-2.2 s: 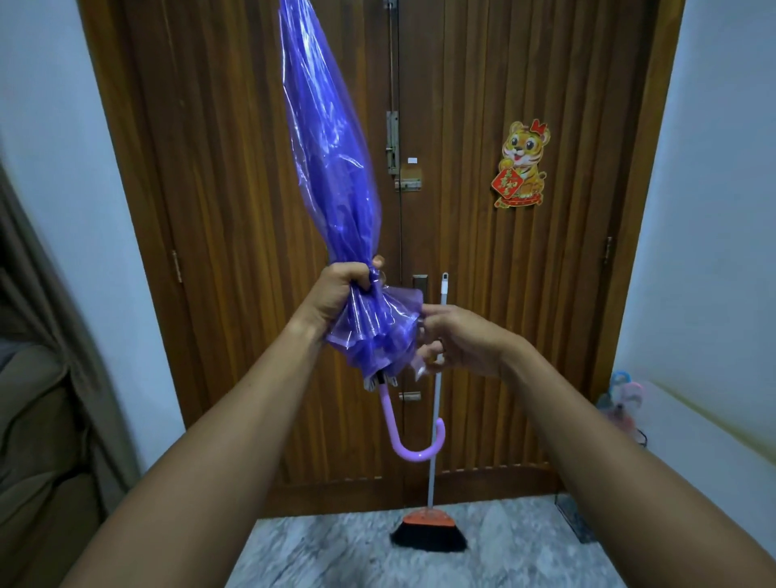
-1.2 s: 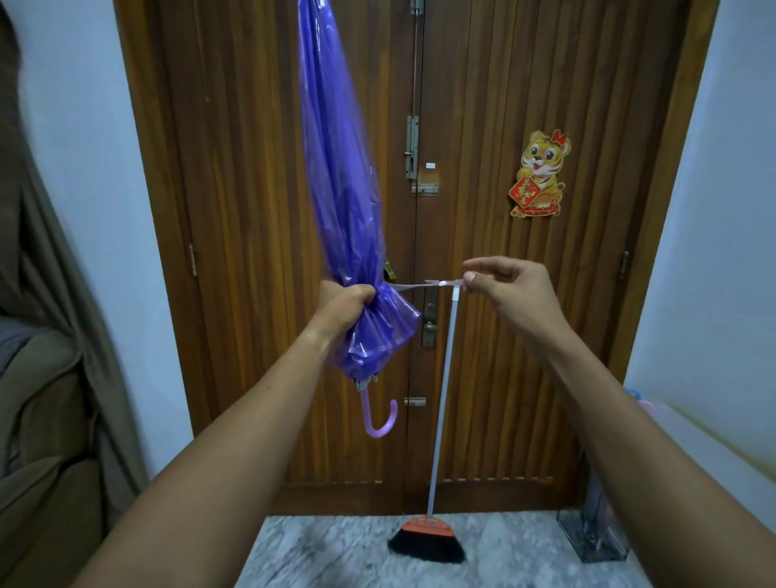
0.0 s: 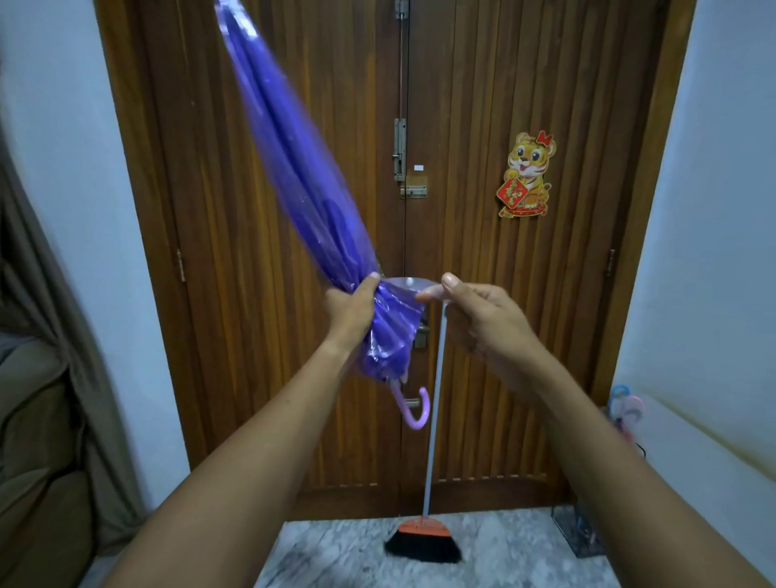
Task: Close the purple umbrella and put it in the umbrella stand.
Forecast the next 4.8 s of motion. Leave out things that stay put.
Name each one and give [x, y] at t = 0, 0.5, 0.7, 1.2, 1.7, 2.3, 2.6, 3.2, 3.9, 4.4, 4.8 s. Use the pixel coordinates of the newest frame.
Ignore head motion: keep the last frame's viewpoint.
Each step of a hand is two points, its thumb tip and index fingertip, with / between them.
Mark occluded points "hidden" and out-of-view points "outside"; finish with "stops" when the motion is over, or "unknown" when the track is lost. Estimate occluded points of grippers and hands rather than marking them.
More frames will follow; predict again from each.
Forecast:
purple umbrella: [330, 224] [347, 239] [360, 240] [399, 260] [393, 253] [409, 250] [403, 251] [396, 260] [396, 279] [380, 267] [382, 265]
left hand: [375, 277]/[358, 275] [379, 223]/[387, 240] [391, 226]/[410, 243] [423, 284]/[434, 301] [412, 272]/[413, 277] [415, 296]/[410, 280] [427, 314]/[420, 298] [409, 278]/[420, 283] [446, 315]/[441, 312] [442, 290]/[431, 296] [438, 310]/[423, 307]
right hand: [451, 276]/[419, 301] [396, 346]/[390, 353] [429, 335]/[422, 347] [472, 294]/[472, 284] [486, 275]/[489, 271] [444, 300]/[435, 298] [464, 295]/[452, 299] [437, 327]/[439, 316] [475, 310]/[470, 310] [448, 339]/[445, 324] [452, 340]/[448, 326]

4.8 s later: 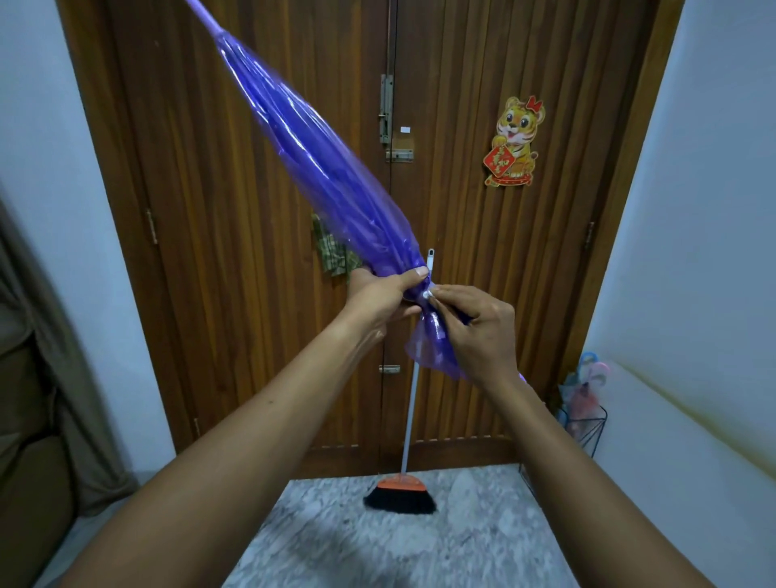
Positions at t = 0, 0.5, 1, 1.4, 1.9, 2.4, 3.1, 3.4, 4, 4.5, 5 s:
purple umbrella: [370, 224] [362, 235] [352, 219] [335, 219] [315, 233] [317, 237] [452, 290] [521, 309] [596, 305] [602, 312] [576, 366]
left hand: [426, 272]/[410, 269] [424, 277]/[408, 273] [425, 272]/[407, 267] [406, 266]/[393, 263] [370, 272]/[365, 269] [359, 283]/[351, 272] [490, 292]/[488, 295] [571, 303]/[571, 306] [581, 311]/[581, 308] [603, 302]/[602, 299] [579, 348]/[582, 346]
right hand: [439, 301]/[435, 287] [429, 301]/[422, 296] [419, 297]/[431, 288] [405, 289]/[403, 282] [376, 295]/[375, 290] [366, 300]/[362, 300] [535, 291]/[533, 310] [601, 300]/[635, 319] [598, 288]/[617, 274] [606, 290]/[618, 280] [582, 351]/[586, 345]

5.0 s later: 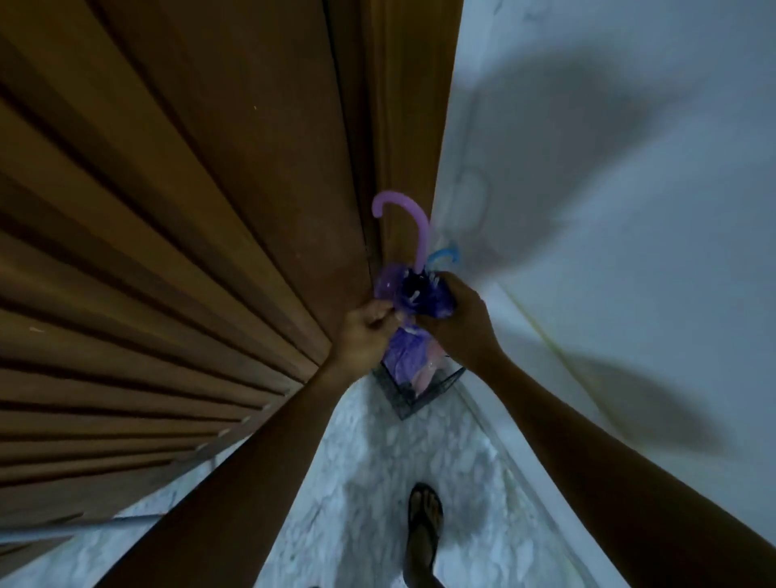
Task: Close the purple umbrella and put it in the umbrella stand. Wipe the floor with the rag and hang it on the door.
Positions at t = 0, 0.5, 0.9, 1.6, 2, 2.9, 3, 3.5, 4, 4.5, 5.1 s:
purple umbrella: [409, 333] [399, 351] [393, 353] [389, 368] stops
green plaid rag: hidden hidden hidden hidden hidden hidden hidden outside outside outside [414, 534]
left hand: [405, 318]/[411, 317] [388, 328]/[398, 320] [370, 340]/[375, 331] outside outside unknown
right hand: [415, 319]/[425, 287] [399, 328]/[403, 323] [395, 337]/[404, 321] outside outside unknown

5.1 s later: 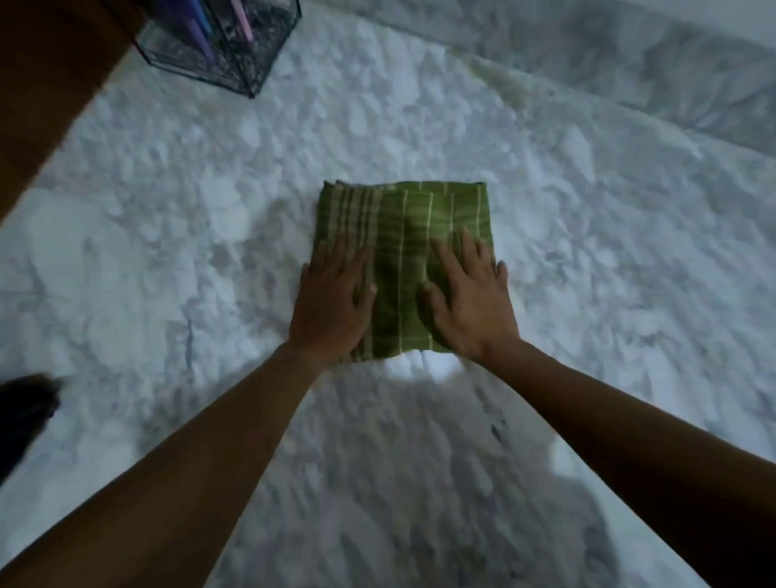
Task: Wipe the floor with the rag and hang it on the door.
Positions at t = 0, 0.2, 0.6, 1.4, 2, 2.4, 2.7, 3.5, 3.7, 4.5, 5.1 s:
green plaid rag: [403, 267] [395, 250] [358, 168] [694, 311] outside outside outside outside [725, 438] [357, 242] [318, 301]
left hand: [375, 284]/[369, 250] [366, 243]/[362, 207] [331, 154]/[324, 125] [693, 297]/[700, 256] outside outside outside outside [746, 458]/[756, 415] [325, 269]/[312, 234] [290, 348]/[270, 311]
right hand: [430, 283]/[437, 241] [386, 243]/[397, 206] [350, 153]/[362, 119] [718, 304]/[742, 270] outside outside outside outside outside [342, 250]/[351, 212] [314, 339]/[316, 294]

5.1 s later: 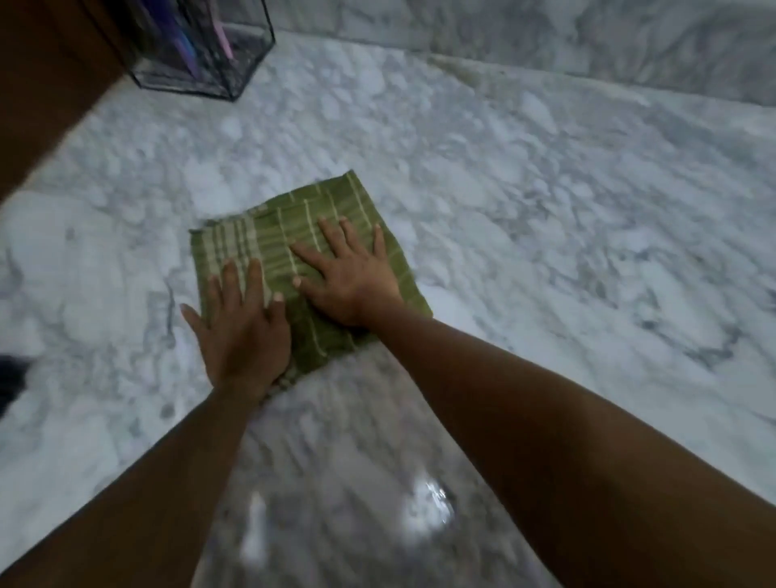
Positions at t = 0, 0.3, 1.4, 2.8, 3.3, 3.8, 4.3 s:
green plaid rag: [303, 276] [401, 383] [544, 538] [562, 225] hidden hidden hidden
left hand: [273, 298]/[251, 265] [374, 419]/[346, 373] [511, 559]/[485, 485] [529, 227]/[522, 206] unknown
right hand: [297, 281]/[296, 242] [397, 419]/[391, 352] outside/[539, 493] [567, 223]/[558, 199] unknown

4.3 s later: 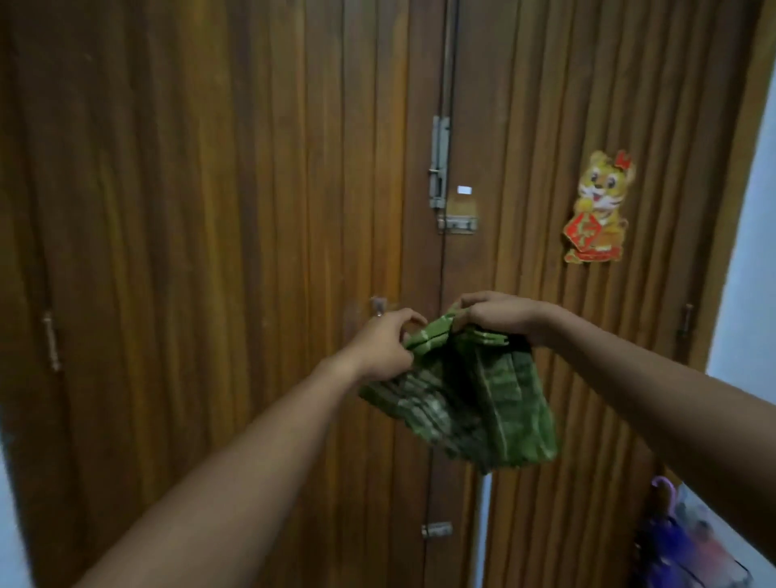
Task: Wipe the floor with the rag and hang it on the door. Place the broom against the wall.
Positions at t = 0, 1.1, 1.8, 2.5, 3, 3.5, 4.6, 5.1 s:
green plaid rag: [470, 388] [388, 338] [386, 352] stops
left hand: [413, 360]/[429, 330] [378, 295]/[380, 290] [382, 368]/[375, 346] unknown
right hand: [451, 324]/[448, 326] [396, 300]/[394, 297] [398, 359]/[399, 338] unknown

